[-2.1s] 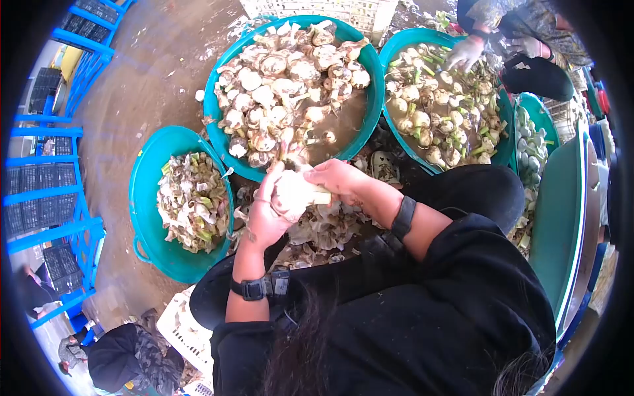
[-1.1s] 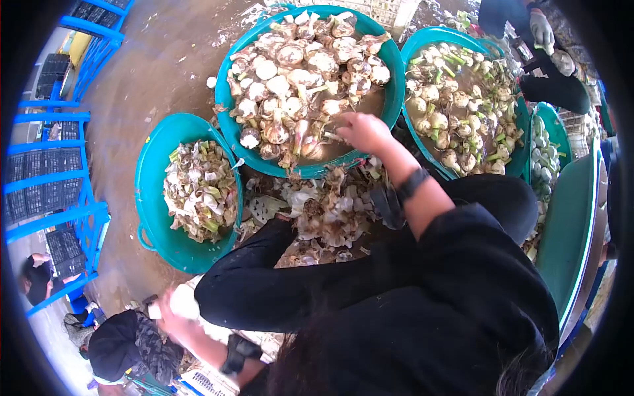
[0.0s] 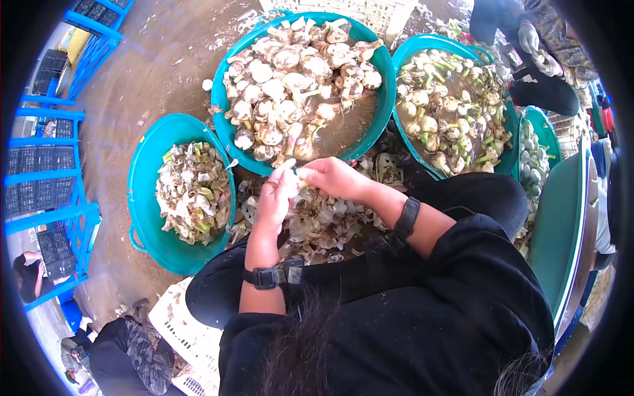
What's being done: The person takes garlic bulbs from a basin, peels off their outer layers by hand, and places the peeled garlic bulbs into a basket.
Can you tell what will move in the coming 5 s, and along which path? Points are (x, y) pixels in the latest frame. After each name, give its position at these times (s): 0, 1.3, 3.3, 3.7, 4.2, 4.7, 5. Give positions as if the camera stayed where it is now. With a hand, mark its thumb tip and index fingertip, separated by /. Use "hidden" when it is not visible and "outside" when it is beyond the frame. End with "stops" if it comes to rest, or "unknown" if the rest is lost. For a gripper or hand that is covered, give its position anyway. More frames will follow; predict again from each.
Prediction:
garlic bulb: hidden hidden (338, 120) (322, 116) (292, 192) (303, 190) (286, 172)
left hand: (293, 173)/(298, 166) (267, 172)/(270, 173) (165, 280)/(164, 275) (231, 205)/(225, 198) (288, 173)/(294, 172) (311, 198)/(303, 164) (266, 176)/(271, 167)
right hand: (306, 173)/(306, 180) (329, 100)/(326, 87) (333, 149)/(327, 140) (317, 124)/(319, 120) (312, 192)/(321, 192) (312, 166)/(315, 176) (331, 171)/(324, 177)

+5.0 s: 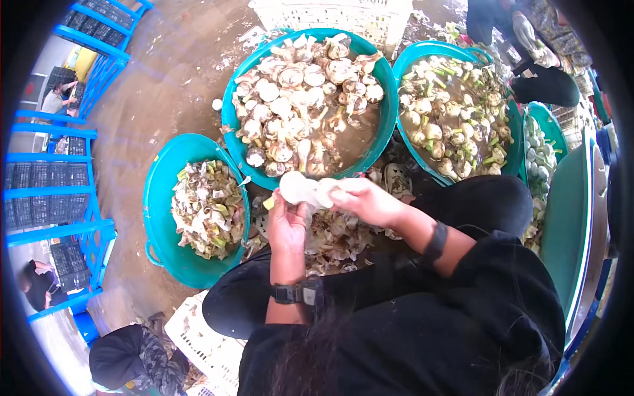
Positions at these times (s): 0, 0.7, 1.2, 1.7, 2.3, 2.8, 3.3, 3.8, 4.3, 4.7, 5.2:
garlic bulb: hidden hidden hidden (288, 193) (305, 207) (288, 196) (192, 311) hidden hidden hidden hidden
garlic bulb: hidden hidden hidden hidden hidden hidden hidden (299, 171) (306, 185) (314, 187) (313, 195)
left hand: (277, 191)/(282, 183) (185, 336)/(183, 337) (284, 192)/(274, 184) (278, 177)/(287, 176) (304, 197)/(304, 180) (270, 197)/(280, 192) (190, 302)/(186, 300) (278, 184)/(282, 186) (304, 172)/(314, 175) (312, 177)/(319, 175) (312, 183)/(317, 175)
right hand: (336, 184)/(331, 190) (330, 140)/(320, 135) (344, 156)/(343, 150) (310, 197)/(311, 192) (315, 190)/(315, 201) (329, 197)/(325, 203) (339, 146)/(335, 144) (317, 176)/(316, 175) (321, 195)/(322, 195) (330, 194)/(337, 196) (325, 197)/(331, 192)

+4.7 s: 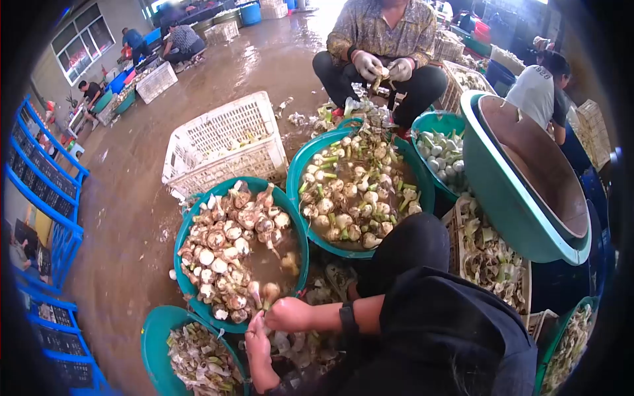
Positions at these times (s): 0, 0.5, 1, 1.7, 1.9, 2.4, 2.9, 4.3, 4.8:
garlic bulb: (262, 321) (266, 326) (267, 324) (247, 330) (246, 337) (246, 341) hidden hidden hidden
garlic bulb: (289, 263) (289, 263) (289, 263) (289, 263) (289, 263) (289, 263) (289, 263) (270, 309) (244, 347)
left hand: (256, 315)/(262, 310) (259, 318)/(262, 311) (273, 324)/(257, 311) (232, 334)/(236, 330) (229, 337)/(237, 337) (230, 337)/(241, 339) (229, 341)/(239, 338) (264, 325)/(255, 316) (221, 349)/(232, 339)
right hand: (274, 320)/(280, 319) (276, 323)/(278, 318) (268, 313)/(276, 317) (295, 330)/(300, 326) (299, 327)/(296, 313) (302, 332)/(292, 324) (253, 259)/(263, 252) (264, 300)/(261, 307) (269, 292)/(270, 302)

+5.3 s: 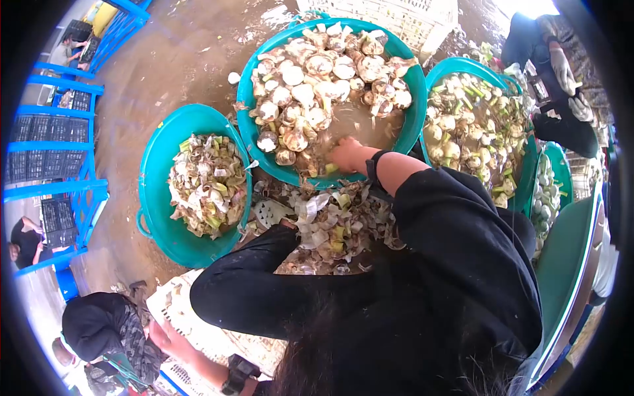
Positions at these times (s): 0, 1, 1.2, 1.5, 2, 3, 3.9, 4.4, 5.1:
garlic bulb: (334, 169) (323, 201) (319, 204) (317, 192) (276, 191) (199, 297) hidden hidden hidden
garlic bulb: (352, 155) (352, 155) (352, 155) (352, 155) (352, 155) (352, 155) (319, 212) (341, 220) hidden
left hand: (162, 319)/(154, 317) (321, 201)/(326, 180) (334, 229)/(327, 187) (320, 208)/(314, 191) (263, 188)/(286, 190) (184, 287)/(178, 288) (315, 190)/(315, 189) (325, 215)/(334, 197) (157, 308)/(158, 310)
right hand: (342, 164)/(330, 156) (340, 199)/(340, 216) (343, 190)/(338, 197) (351, 183)/(338, 184) (440, 173)/(418, 165) (331, 189)/(334, 178) (334, 215)/(340, 210) (335, 190)/(330, 195) (380, 136)/(392, 128)

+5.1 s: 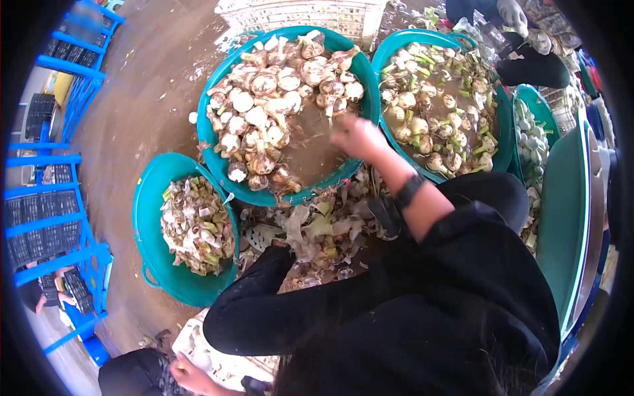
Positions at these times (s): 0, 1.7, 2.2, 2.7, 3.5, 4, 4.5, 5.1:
garlic bulb: hidden hidden hidden (274, 197) (280, 208) (299, 223) (255, 197) (268, 218)
left hand: (176, 351)/(179, 353) (246, 217)/(258, 210) (172, 358)/(176, 356) (261, 182)/(275, 183) (266, 190)/(281, 185) (307, 233)/(303, 197) (242, 216)/(249, 199) (252, 225)/(248, 225)
right hand: (335, 138)/(346, 125) (336, 185)/(323, 178) (303, 146)/(316, 149) (291, 198)/(286, 195) (308, 221)/(316, 216) (312, 212)/(318, 209) (347, 236)/(343, 230) (301, 230)/(297, 224)

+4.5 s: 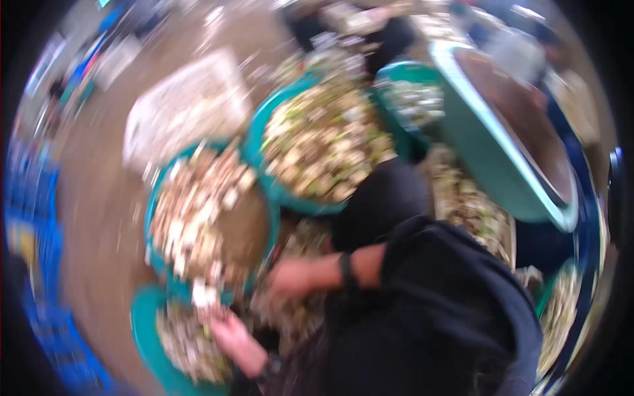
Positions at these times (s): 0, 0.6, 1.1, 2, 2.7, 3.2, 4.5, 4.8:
garlic bulb: (206, 296) (216, 306) outside hidden hidden hidden hidden hidden
garlic bulb: hidden hidden hidden (218, 298) (230, 303) (224, 306) hidden hidden
left hand: (203, 313)/(204, 300) (209, 316)/(207, 316) outside (208, 294)/(215, 289) (241, 305)/(207, 292) (230, 303)/(218, 297) (224, 302)/(223, 300) (206, 292)/(206, 279)
right hand: (286, 294)/(282, 290) (239, 305)/(235, 302) (221, 260)/(218, 246) (233, 294)/(235, 291) (230, 291)/(233, 293) (228, 297)/(233, 299) (231, 265)/(231, 253) (200, 277)/(205, 281)

